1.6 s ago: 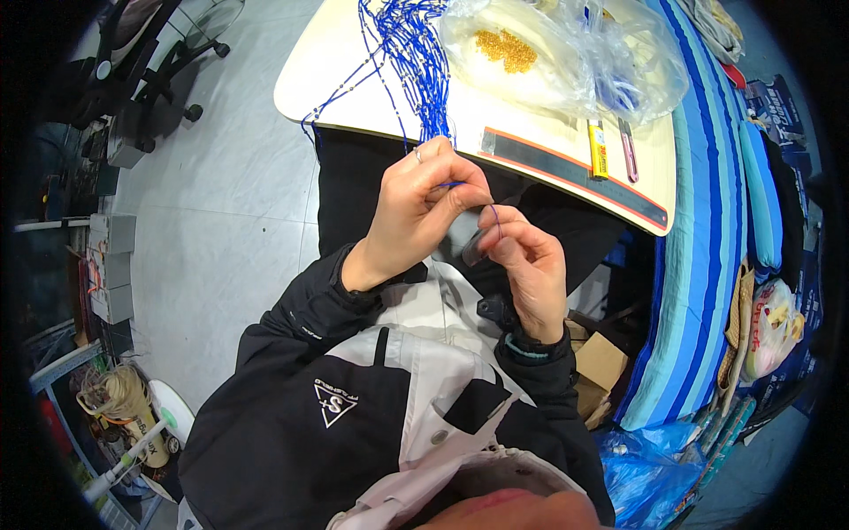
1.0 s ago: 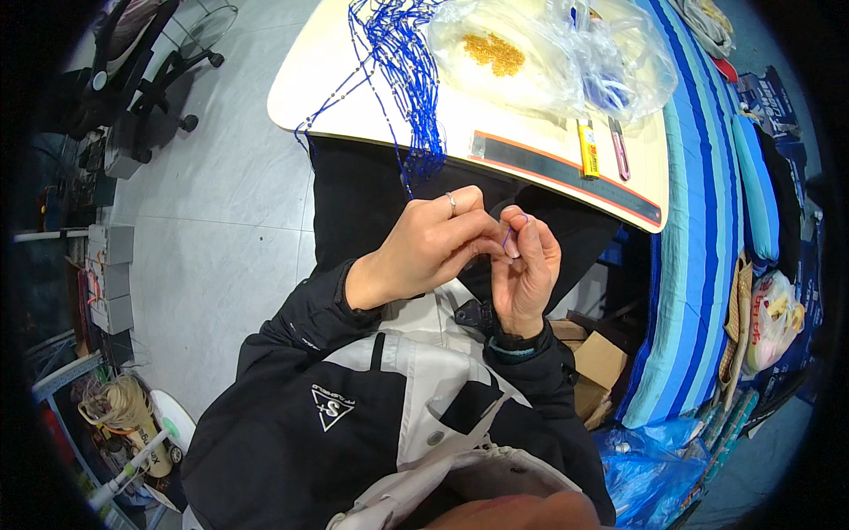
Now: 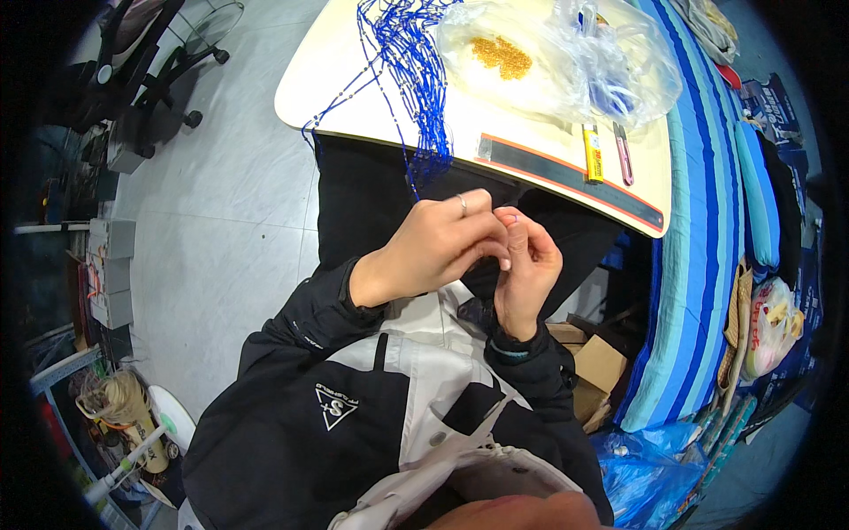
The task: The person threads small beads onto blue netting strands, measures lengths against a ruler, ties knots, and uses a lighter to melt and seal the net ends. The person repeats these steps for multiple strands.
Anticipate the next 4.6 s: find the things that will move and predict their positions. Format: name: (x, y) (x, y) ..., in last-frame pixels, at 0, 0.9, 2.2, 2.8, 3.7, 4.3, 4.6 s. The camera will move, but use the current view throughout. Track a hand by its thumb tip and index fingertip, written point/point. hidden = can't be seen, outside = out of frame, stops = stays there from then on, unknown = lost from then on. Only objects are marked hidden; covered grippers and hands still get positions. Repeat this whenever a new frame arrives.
blue beaded cord: (509, 225) (507, 245) (501, 246) (492, 231) (495, 228) (498, 225) (511, 193)
left hand: (497, 249)/(493, 237) (491, 237)/(486, 229) (487, 234)/(483, 226) (479, 218)/(474, 212) (478, 215)/(472, 209) (488, 216)/(487, 208) (480, 187)/(481, 171)
right hand: (515, 226)/(506, 216) (486, 246)/(506, 253) (488, 253)/(516, 250) (516, 236)/(499, 215) (525, 234)/(520, 234) (503, 232)/(504, 224) (584, 221)/(585, 221)

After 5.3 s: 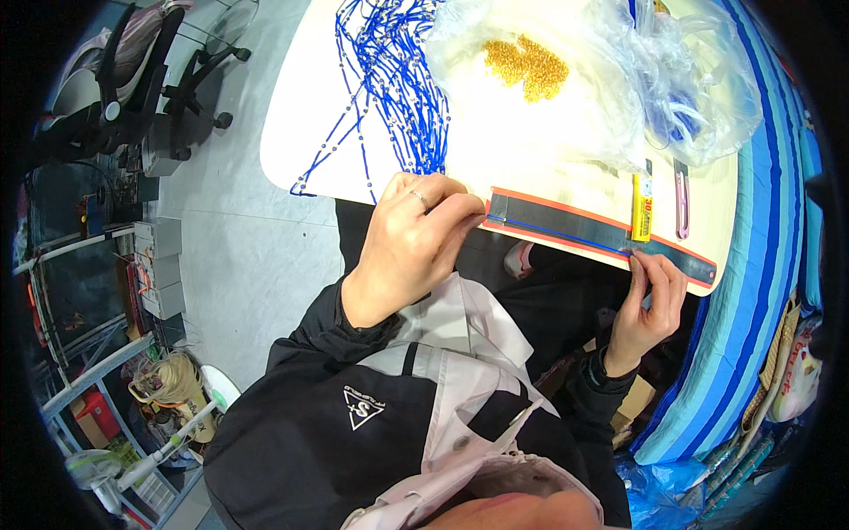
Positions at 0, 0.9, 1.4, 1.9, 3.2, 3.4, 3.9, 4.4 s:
blue beaded cord: (531, 229) (535, 227) (538, 226) (541, 225) (510, 246) (495, 258) (490, 253) (560, 252)
left hand: (467, 218)/(474, 208) (458, 214)/(464, 210) (454, 214)/(460, 208) (456, 215)/(459, 208) (577, 301)/(609, 299) (569, 309)/(608, 303) (568, 299)/(597, 297) (505, 247)/(518, 239)
right hand: (635, 260)/(642, 255) (638, 275)/(653, 261) (640, 261)/(650, 259) (643, 262)/(654, 258) (620, 297)/(627, 289) (621, 300)/(625, 291) (610, 296)/(620, 298) (666, 277)/(662, 277)

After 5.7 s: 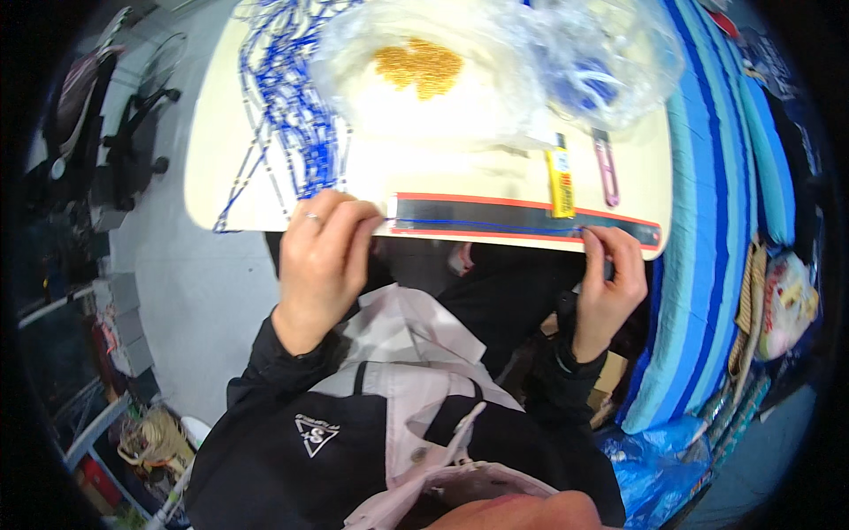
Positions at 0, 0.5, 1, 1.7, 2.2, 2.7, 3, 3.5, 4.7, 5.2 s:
blue beaded cord: (444, 223) (442, 222) (425, 209) (397, 219) (390, 227) (390, 229) (394, 227) (398, 219) stops
pink utility knife: (606, 168) (606, 168) (606, 168) (588, 283) (502, 315) (496, 319) (504, 304) (610, 144) (620, 172) (620, 172)
yellow lighter: (560, 179) (560, 179) (560, 179) (560, 179) (560, 179) (560, 179) (560, 179) (560, 179) (491, 319) (515, 330)
left hand: (366, 220)/(366, 216) (361, 221)/(363, 211) (508, 283)/(520, 273) (483, 302)/(483, 302) (473, 311)/(475, 311) (475, 313)/(473, 310) (475, 310)/(474, 311) (463, 288)/(472, 283) (459, 299)/(459, 303) (455, 300)/(463, 304)
right hand: (594, 236)/(598, 231) (586, 235)/(592, 234) (546, 270)/(553, 270) (596, 284)/(578, 265) (503, 335)/(502, 298) (493, 330)/(497, 304) (511, 309)/(506, 296) (563, 164)/(591, 152) (524, 294)/(489, 322) (492, 304)/(474, 304)

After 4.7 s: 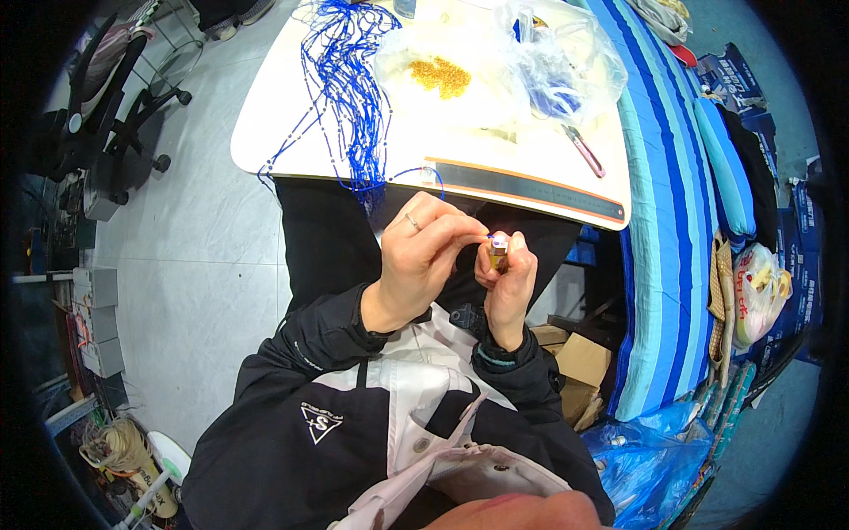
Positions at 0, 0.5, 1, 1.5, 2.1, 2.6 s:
blue beaded cord: (424, 168) (425, 168) (406, 213) (296, 241) (293, 270) (308, 229)
yellow lighter: (499, 253) (523, 244) (563, 170) (547, 149) stops
left hand: (473, 237)/(476, 230) (469, 238)/(479, 232) (412, 288)/(416, 285) (204, 325)/(216, 320) (242, 318)/(238, 322) (232, 321)/(245, 324)
right hand: (523, 233)/(494, 269) (500, 236)/(484, 244) (558, 171)/(560, 168) (327, 240)/(306, 264) (313, 215)/(295, 231) (285, 230)/(273, 245)

